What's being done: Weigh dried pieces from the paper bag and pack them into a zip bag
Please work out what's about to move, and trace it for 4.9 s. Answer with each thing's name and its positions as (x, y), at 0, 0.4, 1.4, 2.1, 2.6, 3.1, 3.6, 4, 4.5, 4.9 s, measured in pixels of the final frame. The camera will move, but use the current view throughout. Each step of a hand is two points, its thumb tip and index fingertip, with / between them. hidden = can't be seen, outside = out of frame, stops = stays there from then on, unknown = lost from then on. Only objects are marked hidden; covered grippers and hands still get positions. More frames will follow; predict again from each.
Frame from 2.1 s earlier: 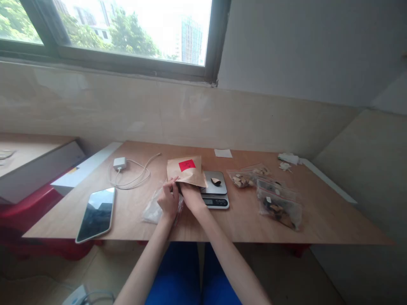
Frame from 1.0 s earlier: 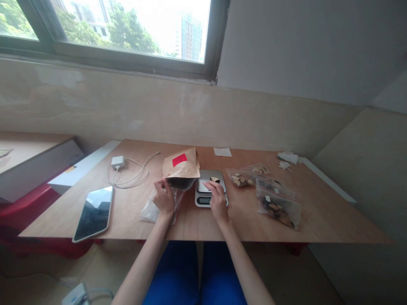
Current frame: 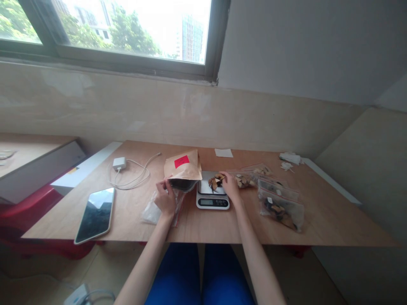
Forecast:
right hand: (225, 179)/(218, 173) (210, 184)/(210, 181) (174, 180)/(171, 178) (172, 173)/(171, 170) (179, 192)/(175, 185) (210, 191)/(213, 190) (217, 190)/(214, 187) (177, 182)/(174, 180) unknown

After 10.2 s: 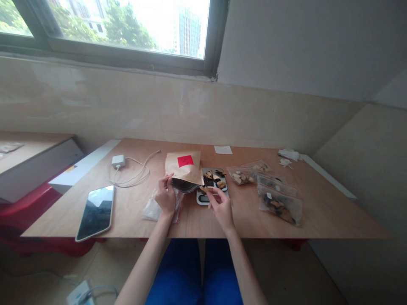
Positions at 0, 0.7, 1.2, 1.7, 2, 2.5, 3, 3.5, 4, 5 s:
right hand: (208, 192)/(205, 189) (220, 187)/(218, 182) (225, 182)/(222, 178) (225, 177)/(223, 175) (212, 189)/(206, 184) (183, 186)/(180, 179) (175, 175)/(175, 169) (180, 183)/(178, 174) unknown

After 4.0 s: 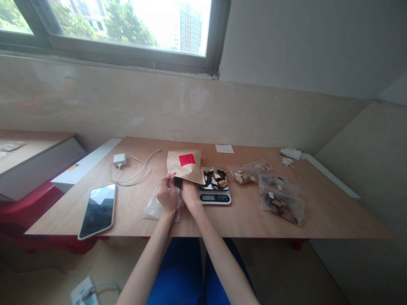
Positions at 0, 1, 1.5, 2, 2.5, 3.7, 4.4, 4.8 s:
brown paper bag with red label: (186, 166) (186, 166) (186, 166) (186, 167) (186, 167) (186, 146) (182, 142) (182, 142)
left hand: (172, 177)/(172, 175) (172, 177)/(173, 175) (173, 177)/(173, 175) (172, 177)/(173, 175) (172, 177)/(173, 175) (173, 136)/(171, 136) (177, 166)/(175, 162) (179, 178)/(178, 180)

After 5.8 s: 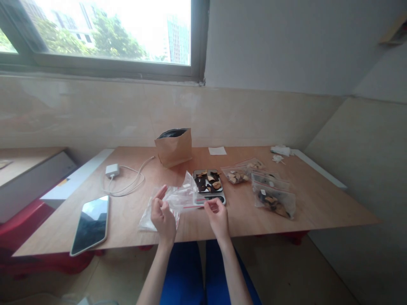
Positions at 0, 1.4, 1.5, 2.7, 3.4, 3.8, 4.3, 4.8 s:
clear zip bag: (184, 196) (186, 176) stops
left hand: (166, 202)/(170, 209) (182, 183)/(185, 177) (182, 183)/(185, 177) (183, 184)/(186, 181) (183, 184)/(186, 181) (182, 184)/(186, 182) (182, 184)/(184, 178) (183, 184)/(183, 176)
right hand: (204, 201)/(205, 205) (208, 192)/(198, 186) (208, 192)/(198, 188) (213, 186)/(214, 177) (195, 179)/(194, 173) (216, 181)/(210, 170) (214, 183)/(208, 174) (217, 182)/(209, 179)

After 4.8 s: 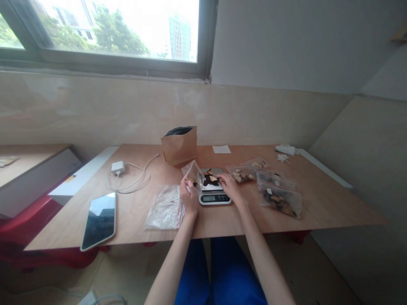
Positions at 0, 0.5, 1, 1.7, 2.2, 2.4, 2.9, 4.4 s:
bunch of dried pieces: (212, 180) (208, 171) (193, 182) stops
right hand: (223, 181)/(214, 177) (204, 170)/(201, 165) (204, 168)/(199, 166) (202, 181)/(205, 175) (205, 177)/(208, 174) (206, 175)/(206, 174) (207, 177)/(204, 175) (210, 174)/(206, 169)

